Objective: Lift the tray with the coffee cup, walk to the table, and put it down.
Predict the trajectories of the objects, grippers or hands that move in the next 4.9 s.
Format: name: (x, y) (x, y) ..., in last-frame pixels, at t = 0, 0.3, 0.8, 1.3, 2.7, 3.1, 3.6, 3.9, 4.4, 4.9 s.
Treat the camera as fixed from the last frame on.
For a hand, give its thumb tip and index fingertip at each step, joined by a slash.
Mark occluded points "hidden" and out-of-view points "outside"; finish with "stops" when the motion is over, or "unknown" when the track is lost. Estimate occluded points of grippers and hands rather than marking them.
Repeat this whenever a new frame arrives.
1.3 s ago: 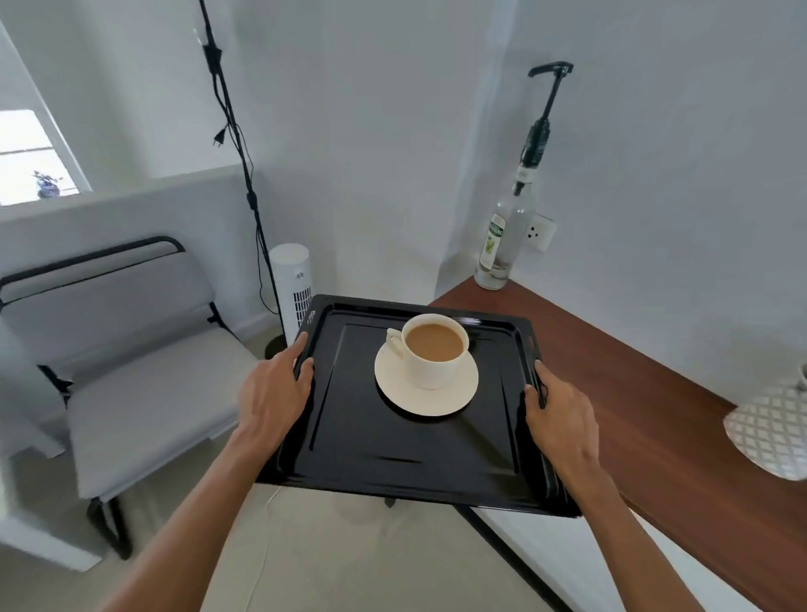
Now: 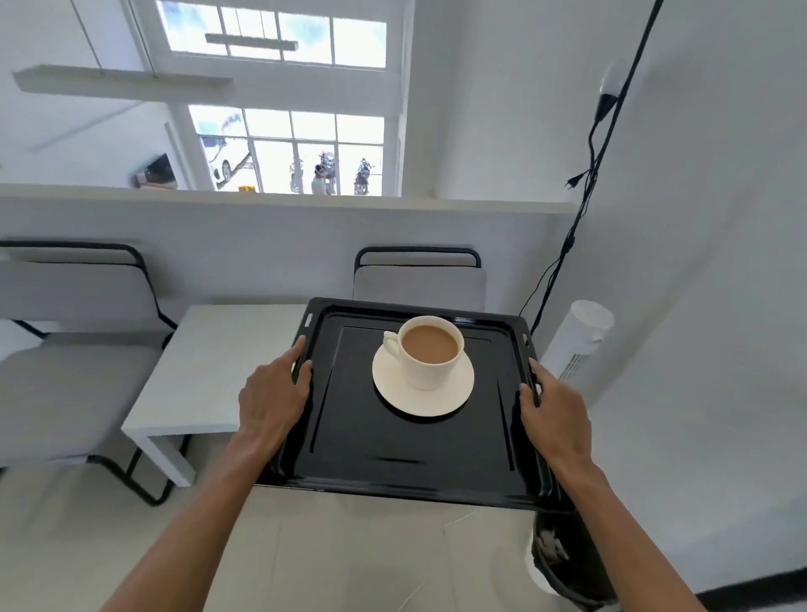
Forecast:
black tray: (415, 403) (353, 378) (287, 343) (238, 317) (221, 315) (235, 332) (245, 339) stops
white coffee cup on saucer: (426, 360) (360, 337) (291, 307) (242, 288) (229, 301) (242, 321) (252, 328) stops
left hand: (306, 358)/(300, 335) (242, 352)/(235, 331) (182, 325)/(174, 307) (140, 303)/(129, 287) (165, 304)/(163, 292) (185, 324)/(184, 313) (199, 330)/(198, 321) (201, 335)/(199, 325) stops
right hand: (528, 382)/(533, 355) (453, 345)/(458, 322) (376, 310)/(382, 290) (318, 291)/(326, 274) (280, 306)/(289, 294) (287, 326)/(294, 315) (293, 332)/(300, 323) (294, 335)/(300, 326) stops

